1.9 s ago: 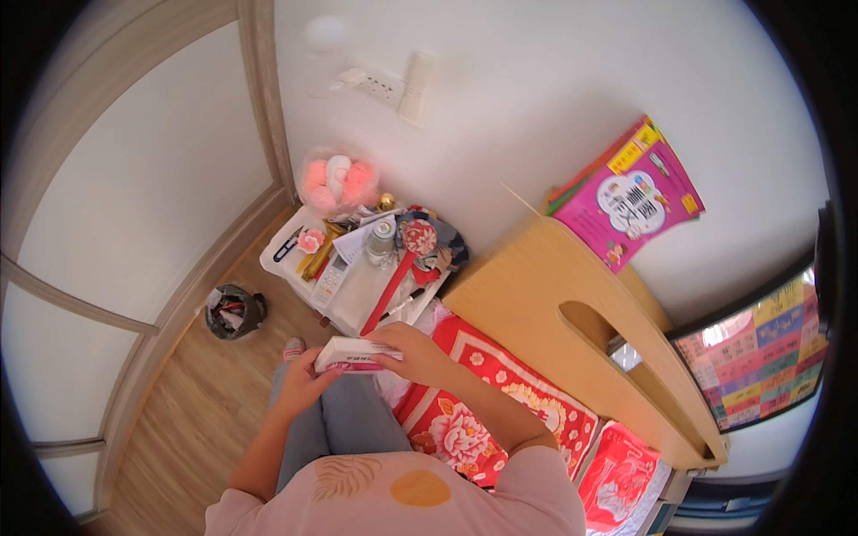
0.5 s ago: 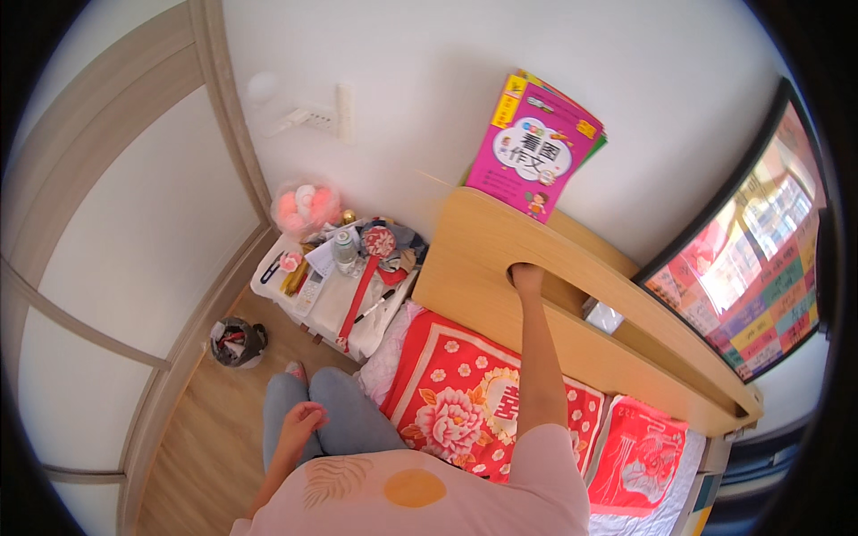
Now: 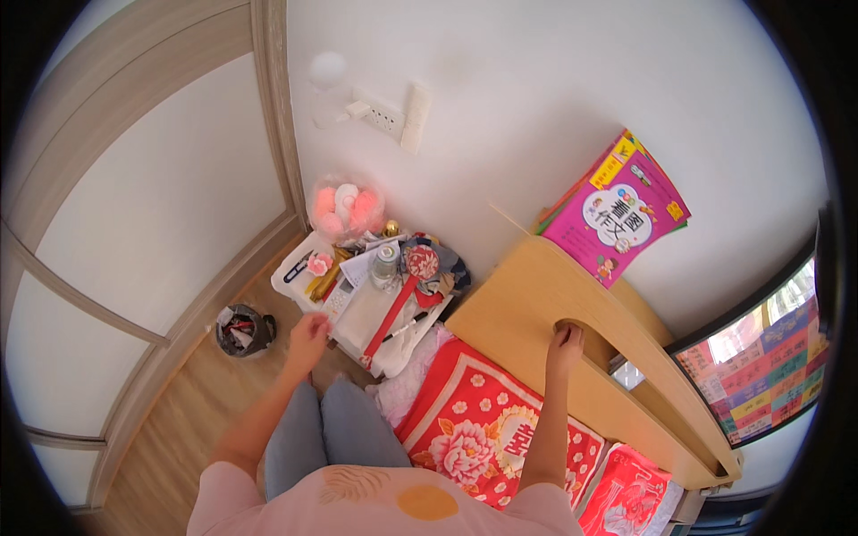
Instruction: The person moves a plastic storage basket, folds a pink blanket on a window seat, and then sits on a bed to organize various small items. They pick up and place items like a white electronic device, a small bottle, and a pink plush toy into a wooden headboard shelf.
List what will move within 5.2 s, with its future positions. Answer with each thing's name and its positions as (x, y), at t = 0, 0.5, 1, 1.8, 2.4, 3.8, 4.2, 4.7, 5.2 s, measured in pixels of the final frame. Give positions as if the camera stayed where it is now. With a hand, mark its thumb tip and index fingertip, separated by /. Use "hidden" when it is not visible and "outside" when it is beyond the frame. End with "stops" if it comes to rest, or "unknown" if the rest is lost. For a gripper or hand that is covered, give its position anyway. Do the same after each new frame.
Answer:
white paper with handwriting: (359, 267) (379, 247) (340, 258) (426, 408) (633, 408) (652, 398) stops
left hand: (326, 324)/(326, 317) (367, 262)/(367, 236) (324, 265)/(319, 259) (388, 383)/(394, 379) (348, 408)/(354, 402) (295, 451)/(296, 446) (298, 431)/(301, 430) (289, 425)/(293, 422) (298, 418)/(302, 415)
right hand: (567, 327)/(571, 323) (571, 333)/(572, 330) (568, 333)/(568, 330) (450, 421)/(452, 406) (646, 429)/(647, 423) (652, 420)/(653, 416) (454, 403)/(451, 396) (380, 265)/(399, 240) (392, 281)/(402, 267)

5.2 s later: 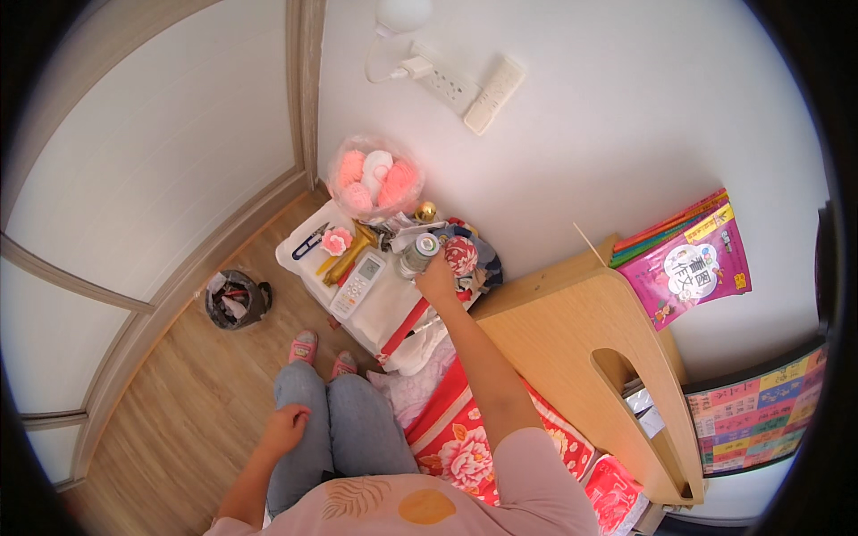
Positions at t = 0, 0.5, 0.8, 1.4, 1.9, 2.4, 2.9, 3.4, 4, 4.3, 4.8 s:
small silver blister pack: hidden hidden (410, 318) (625, 389) hidden hidden hidden hidden hidden hidden hidden
left hand: (303, 415)/(306, 412) (308, 401)/(311, 399) (375, 275)/(379, 257) (376, 251)/(383, 237) (254, 352)/(256, 346) (272, 368)/(273, 362) (373, 263)/(376, 253) (400, 232)/(402, 221) (396, 234)/(398, 227) (397, 232)/(398, 223) (390, 227)/(388, 229)
right hand: (420, 269)/(432, 255) (424, 289)/(424, 283) (425, 323)/(423, 315) (628, 400)/(625, 396) (613, 345)/(612, 345) (622, 361)/(636, 356) (457, 255)/(455, 247) (444, 239)/(431, 229) (427, 270)/(418, 234) (425, 264)/(417, 235) (422, 264)/(418, 236)

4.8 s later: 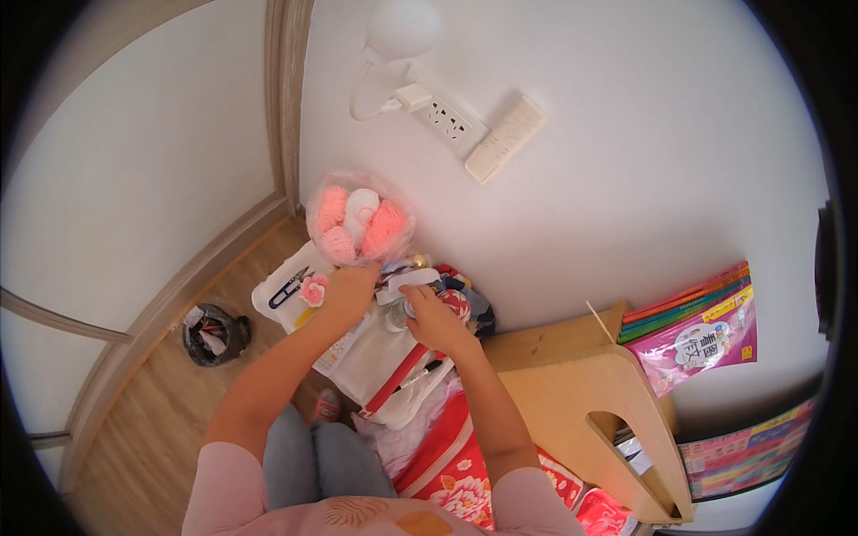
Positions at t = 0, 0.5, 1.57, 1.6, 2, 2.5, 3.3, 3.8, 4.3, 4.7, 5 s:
small silver blister pack: hidden hidden (618, 412) (618, 412) (618, 412) (618, 412) (599, 402) (585, 396) hidden hidden hidden
large silver blister pack: hidden (397, 330) (592, 446) (598, 440) (593, 397) (579, 388) hidden hidden hidden hidden hidden
clear plastic packet: hidden (367, 315) (370, 476) (368, 475) (341, 486) (329, 482) (317, 483) (318, 484) (316, 484) (319, 482) (324, 486)
left hand: (374, 278)/(371, 279) (356, 344)/(359, 339) (350, 467)/(363, 460) (345, 467)/(359, 460) (319, 478)/(331, 474) (306, 477)/(321, 467) (295, 478)/(304, 471) (296, 480)/(304, 474) (293, 480)/(301, 476) (295, 479)/(303, 474) (301, 482)/(309, 479)
right hand: (408, 320)/(404, 288) (414, 353)/(415, 325) (590, 449)/(594, 436) (598, 446)/(605, 434) (599, 404)/(610, 392) (582, 382)/(585, 372) (608, 382)/(615, 381) (579, 379)/(578, 384) (564, 372)/(568, 377) stops

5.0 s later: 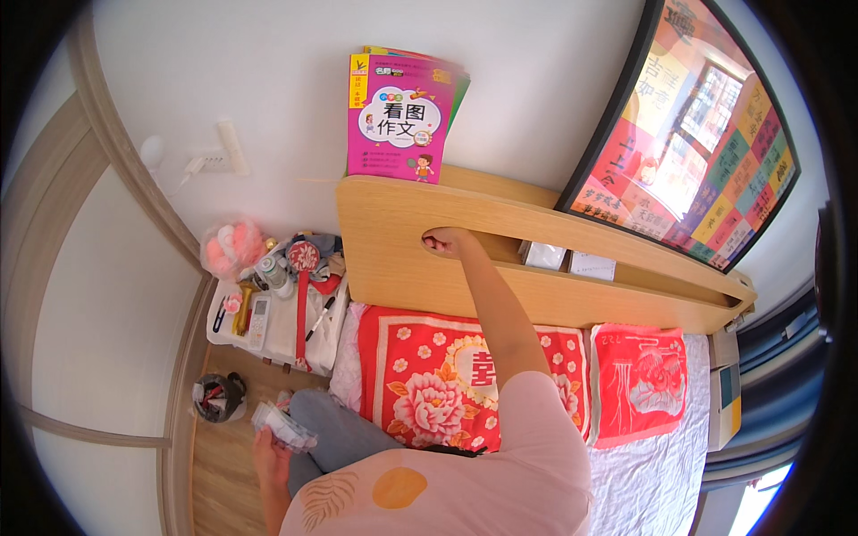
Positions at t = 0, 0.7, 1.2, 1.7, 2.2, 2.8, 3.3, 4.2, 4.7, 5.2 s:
clear plastic packet: (284, 426) (280, 427) (279, 428) (281, 418) (340, 378) (351, 385) (463, 233) (445, 237) (456, 239) (456, 239)
left hand: (264, 426)/(270, 423) (260, 427)/(266, 422) (259, 429)/(265, 422) (265, 417)/(272, 411) (328, 378)/(332, 365) (349, 389)/(341, 368) (314, 417)/(308, 405) (293, 451)/(287, 442) (278, 432)/(278, 428) (256, 296)/(250, 285)
right hand: (422, 236)/(425, 236) (423, 232)/(421, 234) (425, 234)/(425, 231) (426, 227)/(431, 226) (358, 387)/(356, 366) (366, 382)/(361, 369) (482, 230)/(483, 227) (450, 237)/(450, 228) (347, 312)/(346, 307) (282, 281)/(279, 258)

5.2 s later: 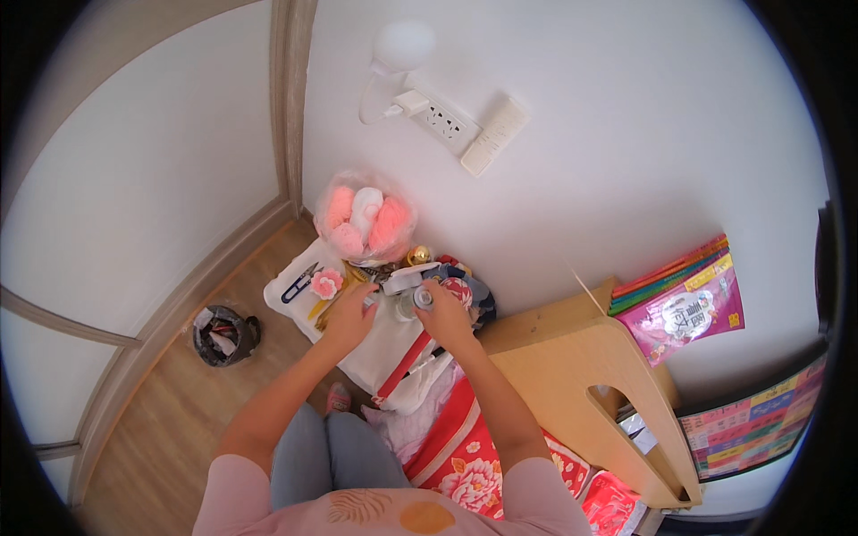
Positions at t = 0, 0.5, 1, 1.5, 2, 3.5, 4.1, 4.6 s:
disc in a white paper sleeve: (409, 276) (425, 259) (482, 391) (525, 451) (644, 465) hidden hidden hidden
left hand: (375, 307)/(374, 289) (406, 269)/(405, 264) (434, 413)/(445, 413) (489, 460)/(487, 453) (384, 465)/(384, 458) (286, 483)/(284, 476) (295, 487)/(290, 481) (294, 492)/(291, 486)
right hand: (417, 310)/(427, 281) (422, 316)/(435, 288) (526, 387)/(495, 379) (547, 472)/(541, 461) (646, 479)/(650, 476) (662, 459)/(666, 455) (671, 443)/(672, 440) (664, 440)/(661, 437)

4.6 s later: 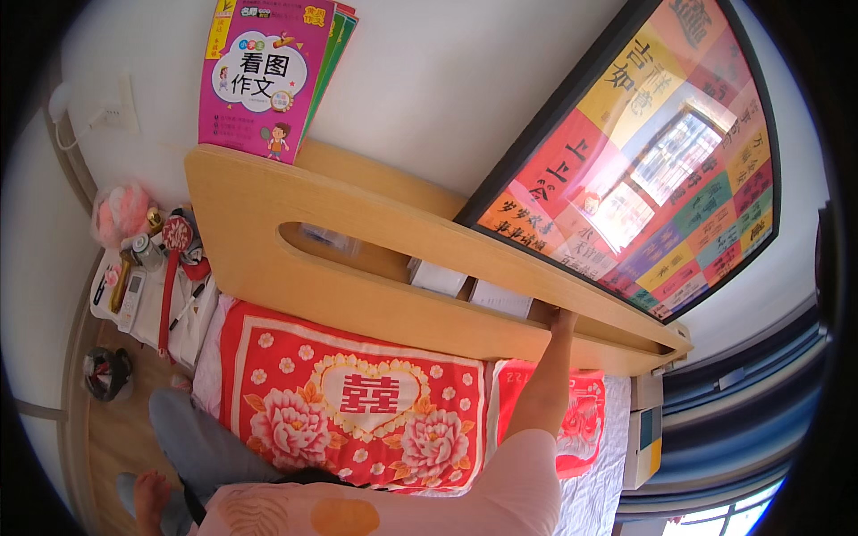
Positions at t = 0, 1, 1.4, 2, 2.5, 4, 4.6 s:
small white square device: (143, 245) (143, 245) (143, 245) (143, 245) (143, 245) (396, 279) (221, 377)
left hand: (152, 474)/(152, 471) (133, 481)/(137, 479) (123, 436)/(123, 431) (115, 287)/(112, 279) (132, 251)/(130, 248) (145, 414)/(147, 409) (192, 377)/(209, 368)
right hand: (569, 291)/(566, 290) (555, 328)/(557, 325) (343, 307)/(341, 298) (149, 265)/(149, 235) (161, 281)/(160, 253) (398, 288)/(401, 280) (242, 371)/(244, 337)

